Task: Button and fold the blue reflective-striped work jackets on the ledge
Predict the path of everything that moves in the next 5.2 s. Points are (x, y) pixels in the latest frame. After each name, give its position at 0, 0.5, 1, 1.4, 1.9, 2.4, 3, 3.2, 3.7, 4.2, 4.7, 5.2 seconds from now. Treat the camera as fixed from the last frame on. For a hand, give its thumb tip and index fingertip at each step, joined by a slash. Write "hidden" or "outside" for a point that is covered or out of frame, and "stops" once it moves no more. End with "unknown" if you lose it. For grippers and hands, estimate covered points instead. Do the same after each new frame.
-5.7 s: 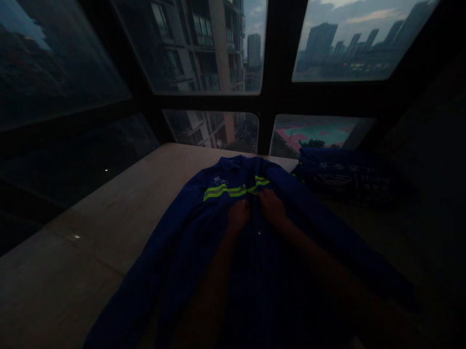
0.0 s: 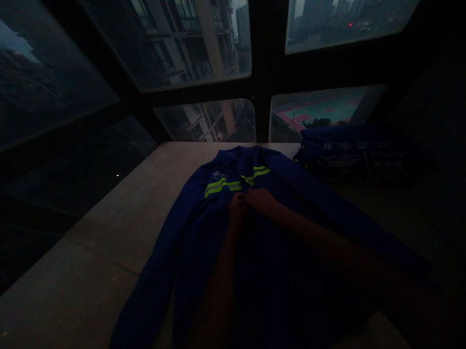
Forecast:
left hand: (247, 201)/(246, 196) (248, 200)/(247, 194) (249, 202)/(248, 193) (244, 199)/(248, 195) (244, 183)/(245, 183) (242, 180)/(243, 180) (241, 182)/(243, 180) (241, 182)/(243, 180) (243, 181)/(243, 181) (243, 184)/(244, 181) (243, 184)/(244, 180) (245, 181)/(244, 183)
right hand: (250, 200)/(247, 201) (253, 197)/(252, 200) (252, 197)/(255, 203) (253, 196)/(256, 195) (246, 181)/(250, 181) (247, 181)/(247, 181) (245, 184)/(242, 181) (247, 186)/(243, 181) (249, 186)/(245, 180) (247, 179)/(245, 180) stops

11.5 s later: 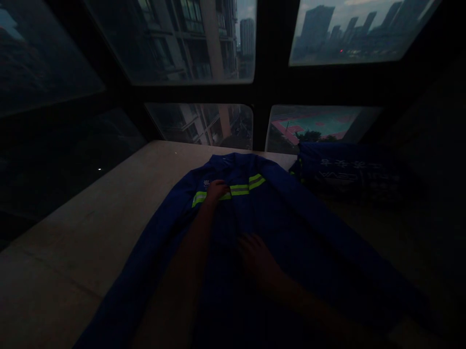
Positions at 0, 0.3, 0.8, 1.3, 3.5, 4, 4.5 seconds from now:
blue work jacket with reflective stripes: (237, 240) (244, 259) (248, 271) (248, 271) hidden (224, 228) (229, 250)
left hand: (228, 187)/(228, 182) (220, 225)/(222, 216) (192, 323)/(191, 293) (155, 316)/(159, 288) unknown
right hand: (242, 260)/(233, 248) (294, 288)/(281, 274) (331, 289)/(319, 269) (354, 299)/(338, 266) unknown

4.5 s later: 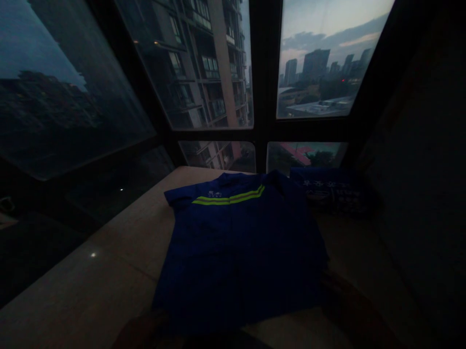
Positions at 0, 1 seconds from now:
left hand: (154, 326)/(173, 318) (237, 278)/(243, 268)
right hand: (328, 299)/(318, 281) (322, 250)/(321, 245)

